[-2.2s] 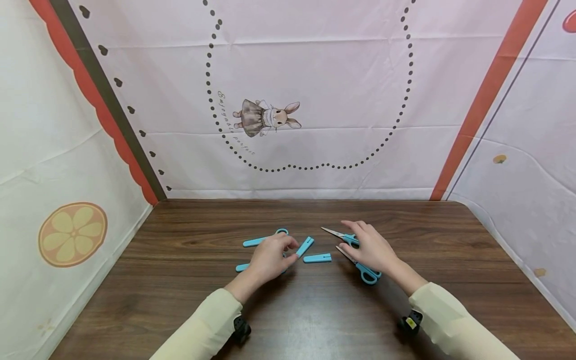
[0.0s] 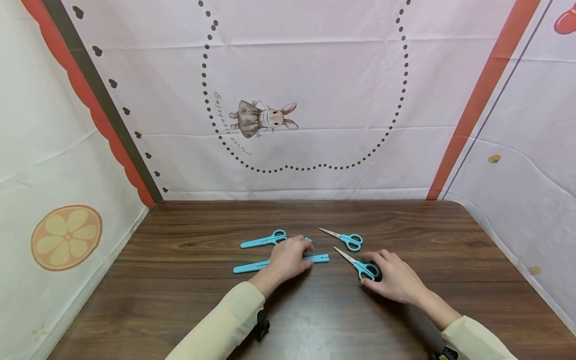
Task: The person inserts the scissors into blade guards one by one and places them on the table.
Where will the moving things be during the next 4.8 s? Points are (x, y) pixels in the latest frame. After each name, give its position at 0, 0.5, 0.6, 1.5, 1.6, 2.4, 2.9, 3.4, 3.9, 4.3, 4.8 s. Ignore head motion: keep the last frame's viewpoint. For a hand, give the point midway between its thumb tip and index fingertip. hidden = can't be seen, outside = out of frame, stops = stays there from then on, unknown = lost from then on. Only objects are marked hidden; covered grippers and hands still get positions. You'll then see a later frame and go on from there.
blue-handled scissors: (356, 264) (356, 264) (356, 264) (356, 263) (356, 263) (357, 261) (355, 261) (354, 261) (352, 259) (349, 255) (347, 251)
blue blade guard: (316, 259) (316, 259) (316, 259) (316, 258) (316, 258) (317, 258) (316, 256) (309, 254) (303, 252) (299, 251) (293, 251)
left hand: (309, 258) (311, 259) (311, 259) (310, 260) (310, 260) (311, 258) (310, 257) (302, 256) (296, 254) (293, 252) (287, 253)
right hand: (360, 270) (360, 273) (360, 273) (361, 275) (361, 275) (361, 271) (359, 272) (358, 271) (356, 268) (353, 264) (350, 259)

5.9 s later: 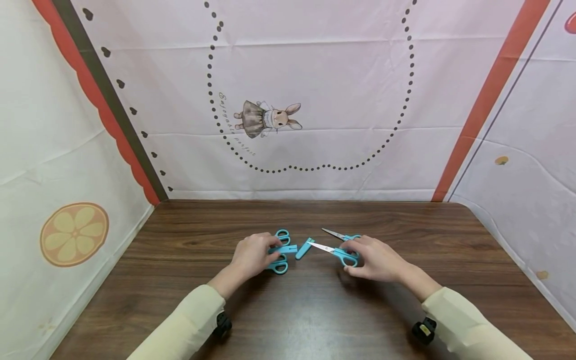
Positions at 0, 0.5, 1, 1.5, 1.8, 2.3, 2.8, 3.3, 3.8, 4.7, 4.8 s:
blue-handled scissors: (336, 252) (332, 254) (327, 257) (325, 259) (324, 260) (321, 260) (318, 261) stops
blue blade guard: (284, 249) (282, 250) (284, 252) (284, 252) (285, 255) (288, 257) (291, 258) (295, 259) stops
left hand: (278, 251) (276, 252) (277, 253) (277, 254) (278, 256) (281, 257) (284, 259) (287, 260) stops
right hand: (340, 262) (337, 263) (334, 268) (332, 268) (329, 268) (326, 268) (324, 268) stops

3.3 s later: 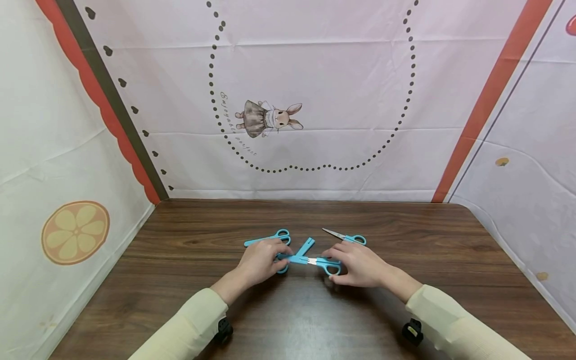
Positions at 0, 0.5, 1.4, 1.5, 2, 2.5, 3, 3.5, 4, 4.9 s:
right hand: (323, 268) (323, 269) (323, 271) (323, 271) (324, 265) (325, 263) (324, 260) (323, 257) stops

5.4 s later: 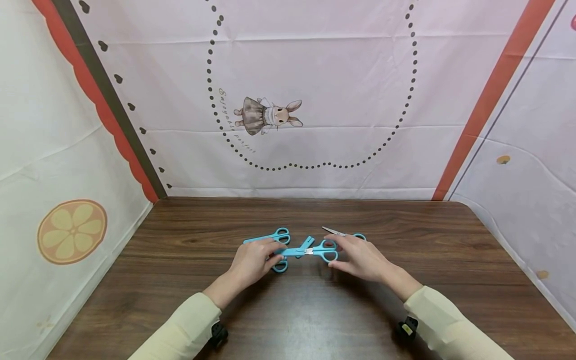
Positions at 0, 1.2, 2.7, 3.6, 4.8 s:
blue blade guard: (291, 252) (293, 253) (298, 252) (298, 255) (301, 258)

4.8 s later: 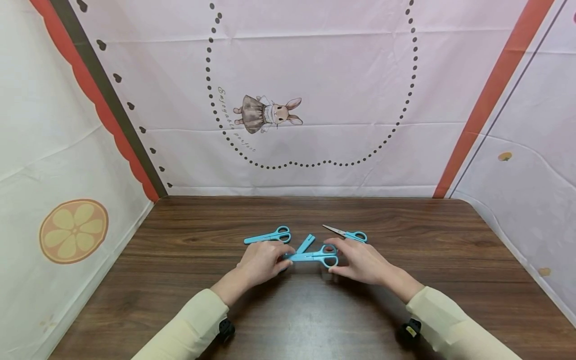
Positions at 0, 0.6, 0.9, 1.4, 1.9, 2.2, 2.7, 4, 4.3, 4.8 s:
blue-handled scissors: (314, 256) (316, 258) (318, 258) (323, 257) (327, 256) (328, 257) (330, 259) stops
blue blade guard: (301, 257) (303, 258) (305, 259) (310, 257) (315, 257) (315, 257) (317, 259) stops
left hand: (290, 259) (293, 260) (294, 261) (298, 260) (303, 258) (304, 259) stops
right hand: (323, 258) (326, 260) (328, 260) (332, 258) (336, 257) (338, 256) (340, 259) stops

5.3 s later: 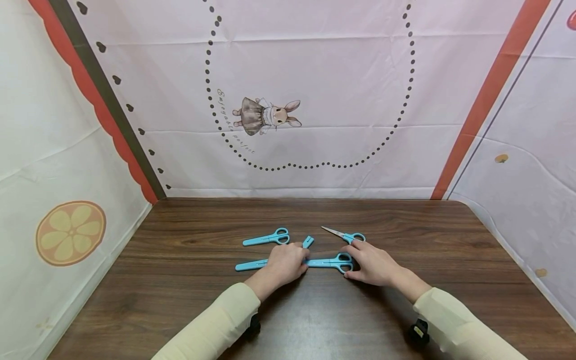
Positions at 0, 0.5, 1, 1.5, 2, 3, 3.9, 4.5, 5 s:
left hand: (306, 264) (305, 264) (305, 264) (305, 262) (303, 255) (304, 248) stops
right hand: (340, 265) (339, 265) (340, 263) (342, 262) (342, 259) (344, 245) (348, 241) stops

